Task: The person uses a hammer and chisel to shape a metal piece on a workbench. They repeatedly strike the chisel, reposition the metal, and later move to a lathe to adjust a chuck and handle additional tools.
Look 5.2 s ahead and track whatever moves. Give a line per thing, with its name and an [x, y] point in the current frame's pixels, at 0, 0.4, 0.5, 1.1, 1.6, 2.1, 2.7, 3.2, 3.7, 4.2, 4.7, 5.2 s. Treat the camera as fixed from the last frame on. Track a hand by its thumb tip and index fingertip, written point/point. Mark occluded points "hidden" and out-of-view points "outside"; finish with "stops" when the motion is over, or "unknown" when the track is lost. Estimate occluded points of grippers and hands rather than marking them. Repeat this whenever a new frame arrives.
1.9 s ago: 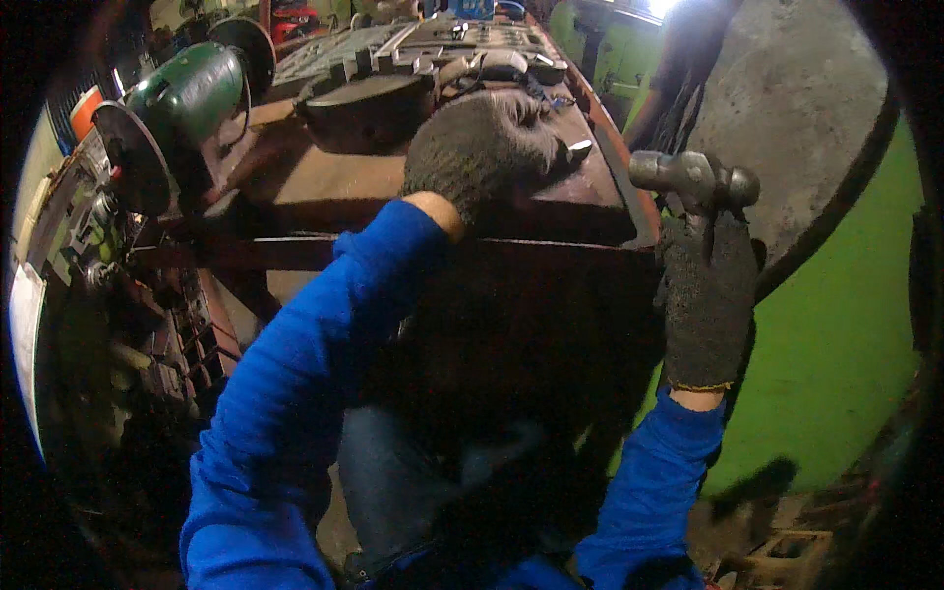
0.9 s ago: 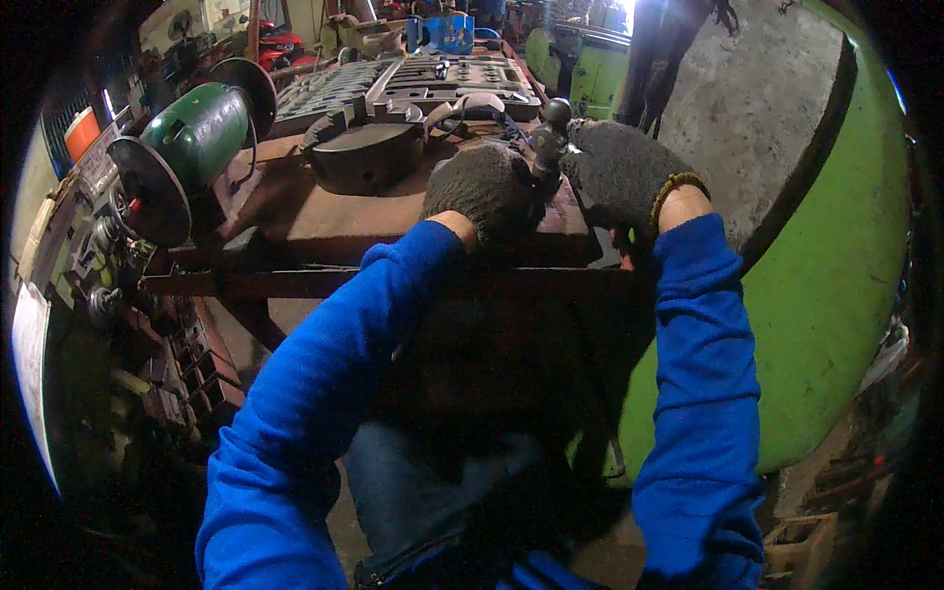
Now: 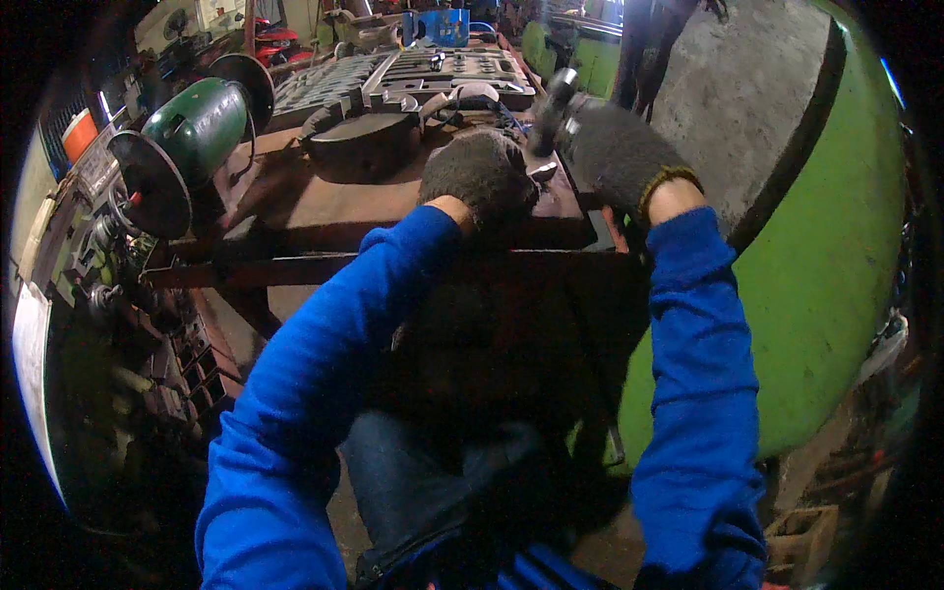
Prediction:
ball-peen hammer: [555, 114] [633, 165] [639, 182] [642, 217] [638, 217] [635, 221] [653, 223] [655, 225] [651, 225] [649, 230] [647, 232] [635, 220]
short chisel-like metal rod: [534, 176] [554, 179] [556, 176] [535, 177] [535, 167] [519, 167] [526, 173] [531, 173] [537, 172] [552, 178] [555, 179] [517, 161]
left hand: [536, 187]/[514, 177] [537, 178]/[511, 174] [539, 164]/[519, 162] [490, 181]/[487, 169] [519, 181]/[497, 171] [469, 152]/[470, 140] [494, 168]/[495, 156] [504, 180]/[509, 171] [506, 180]/[521, 176] [531, 188]/[525, 174] [529, 190]/[505, 178] [482, 140]/[474, 144]
right hand: [584, 142]/[586, 134] [598, 184]/[615, 173] [609, 211]/[628, 200] [616, 249]/[633, 244] [607, 254]/[634, 241] [609, 261]/[630, 251] [638, 239]/[651, 242] [624, 257]/[649, 252] [621, 255]/[642, 249] [623, 256]/[638, 264] [608, 262]/[630, 262] [611, 258]/[632, 248]

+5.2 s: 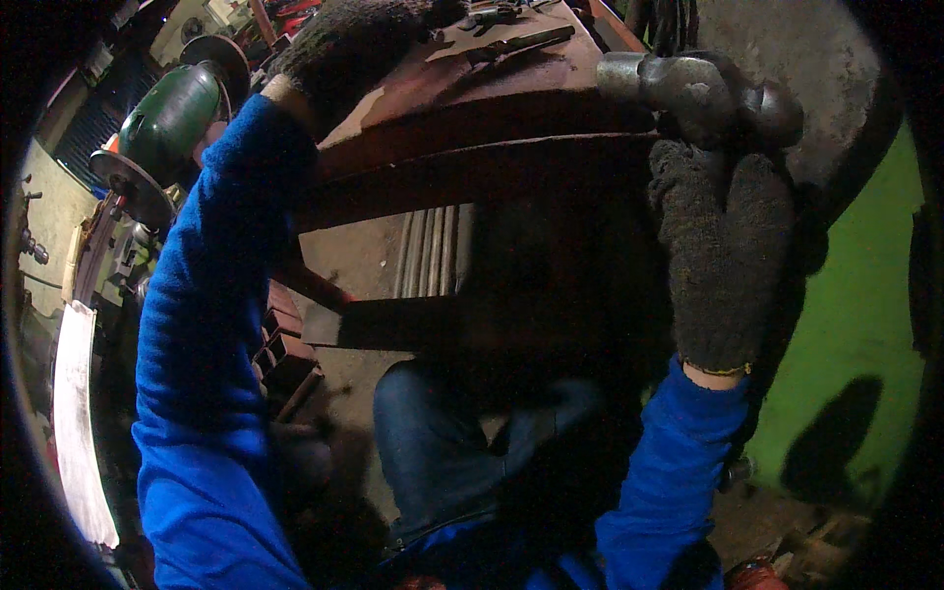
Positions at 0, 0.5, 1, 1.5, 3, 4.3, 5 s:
ball-peen hammer: [701, 100] [717, 125] [700, 123] [697, 120] [721, 114] outside outside
short chisel-like metal rod: [519, 44] [555, 49] [527, 41] [524, 51] [524, 51] hidden hidden
left hand: [458, 26]/[458, 36] [517, 45]/[501, 56] [511, 60]/[491, 69] [483, 26]/[479, 30] [470, 45]/[473, 30] [555, 69]/[531, 73] [556, 32]/[526, 67]
right hand: [672, 159]/[704, 146] [670, 169]/[713, 151] [668, 169]/[698, 155] [667, 167]/[697, 167] [675, 168]/[715, 147] [595, 17]/outside [602, 30]/[599, 0]

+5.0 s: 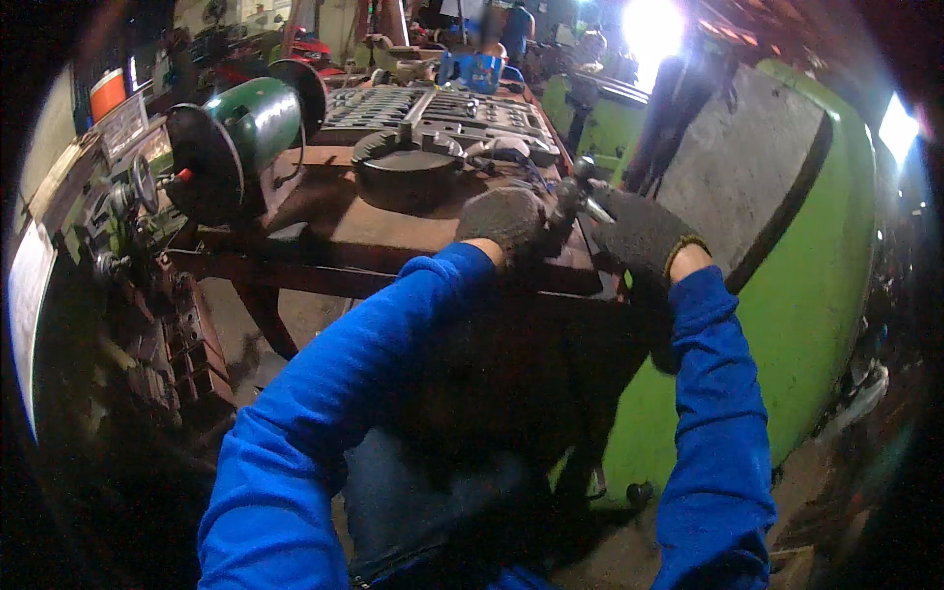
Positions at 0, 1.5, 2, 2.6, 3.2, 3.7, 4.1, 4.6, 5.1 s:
ball-peen hammer: [572, 195] [567, 195] [588, 156] [570, 196] [569, 196] [631, 223] [641, 252] [642, 254] [624, 185]
left hand: [562, 217]/[528, 226] [536, 224]/[521, 221] [543, 235]/[525, 224] [539, 230]/[522, 222] [538, 228]/[520, 218] [502, 193]/[488, 192] [484, 223]/[475, 206] [537, 232]/[520, 227] [546, 242]/[519, 226]
right hand: [590, 226]/[590, 198] [585, 218]/[584, 208] [602, 192]/[598, 179] [587, 220]/[583, 204] [587, 219]/[584, 206] [616, 263]/[628, 252] [619, 294]/[635, 285] [622, 294]/[635, 281] [628, 239]/[631, 217]

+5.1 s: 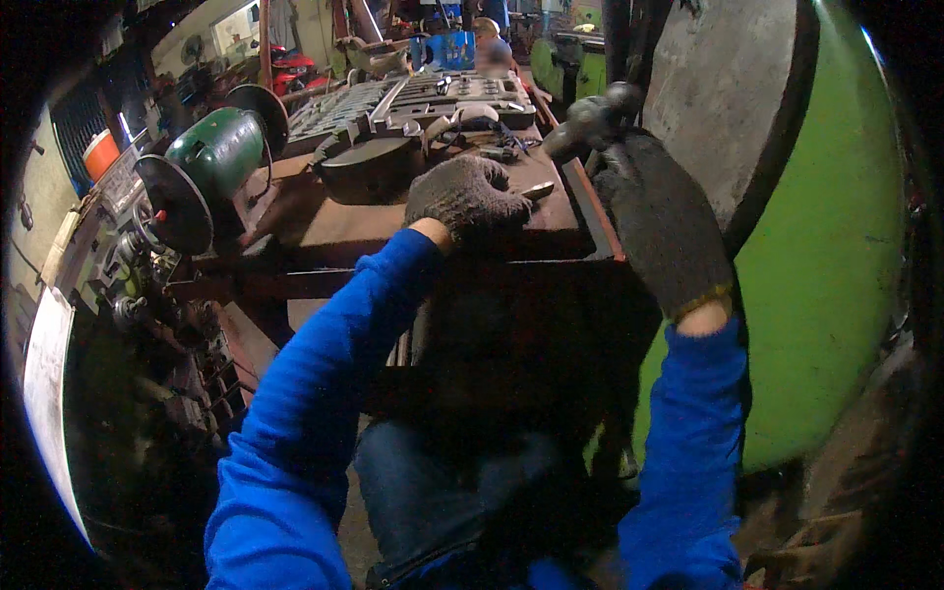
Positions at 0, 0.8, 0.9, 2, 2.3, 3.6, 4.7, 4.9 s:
ball-peen hammer: [593, 124] [539, 153] [539, 152] [556, 99] [546, 153] [559, 155] [614, 211] [633, 208]
left hand: [525, 205]/[497, 194] [518, 207]/[508, 198] [519, 207]/[509, 198] [532, 200]/[511, 196] [533, 182]/[505, 192] [527, 200]/[506, 194] [508, 220]/[486, 214] [511, 207]/[491, 204]
right hand: [610, 185]/[611, 160] [571, 175]/[564, 165] [571, 172]/[564, 162] [578, 151]/[575, 121] [574, 174]/[571, 164] [579, 176]/[582, 161] [606, 253]/[619, 253] [619, 256]/[638, 233]

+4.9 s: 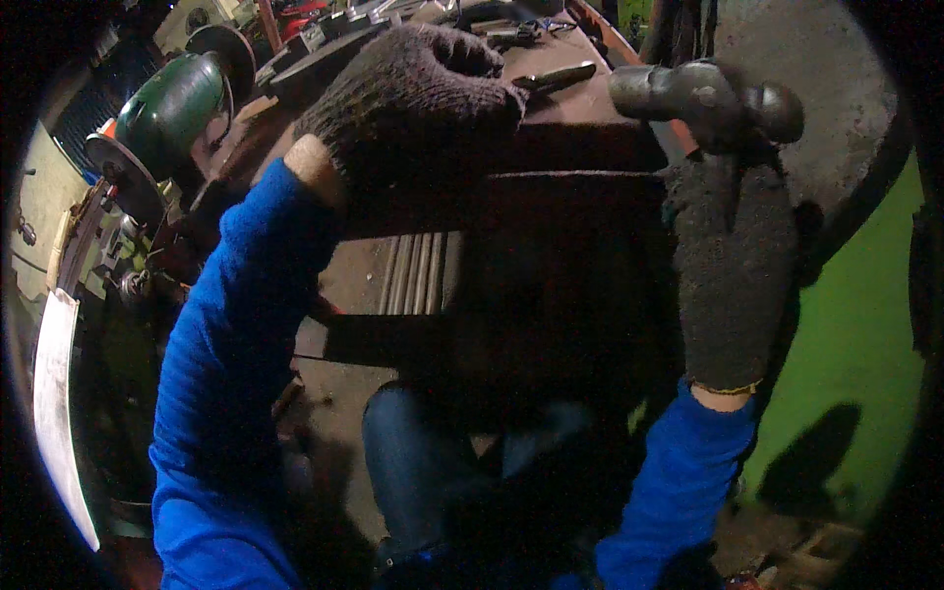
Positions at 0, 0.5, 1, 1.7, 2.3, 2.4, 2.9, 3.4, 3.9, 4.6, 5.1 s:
ball-peen hammer: [711, 106] [706, 105] [705, 120] [688, 107] [707, 104] [709, 106] [708, 128] [713, 142] [714, 142] [711, 134] [725, 114]
short chisel-like metal rod: [546, 81] [519, 78] [535, 87] [517, 84] [537, 76] [541, 75] [546, 88] [542, 92] [548, 94] [528, 84] [509, 82]
left hand: [519, 99]/[493, 101] [500, 94]/[474, 106] [483, 97]/[482, 86] [504, 90]/[488, 100] [511, 60]/[487, 71] [518, 73]/[498, 83] [522, 98]/[492, 100] [498, 95]/[484, 81] [518, 104]/[495, 96] [513, 120]/[482, 123] [455, 86]/[459, 83]
right hand: [694, 178]/[718, 146] [692, 181]/[717, 147] [673, 185]/[708, 162] [679, 204]/[694, 156] [697, 218]/[710, 182] [699, 212]/[711, 182] [683, 193]/[708, 163] [684, 197]/[706, 172] [686, 197]/[701, 194] [701, 193]/[702, 175] [713, 192]/[736, 153]

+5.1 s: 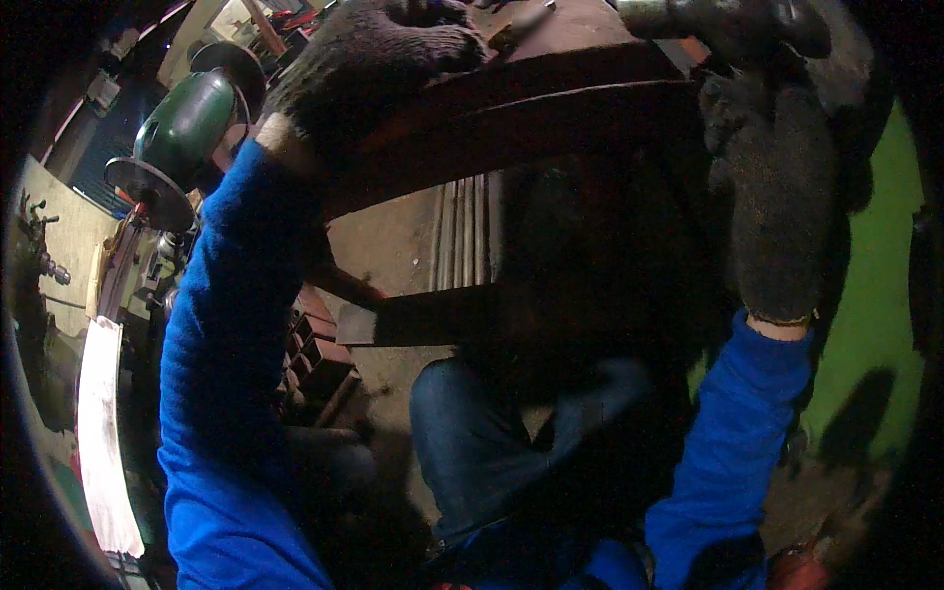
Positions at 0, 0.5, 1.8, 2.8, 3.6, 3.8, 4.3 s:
short chisel-like metal rod: [512, 29] [534, 24] [529, 19] [541, 25] [527, 25] [525, 18] [534, 22]
left hand: [459, 40]/[463, 39] [490, 56]/[490, 60] [500, 37]/[499, 47] [482, 30]/[485, 38] [494, 49]/[475, 52] [496, 34]/[486, 44] [506, 34]/[495, 33]
right hand: [741, 107]/[755, 64] [750, 122]/[770, 75] [764, 148]/[785, 107] [766, 158]/[784, 114] [758, 153]/[779, 114] [725, 126]/[743, 69] [731, 123]/[744, 76]

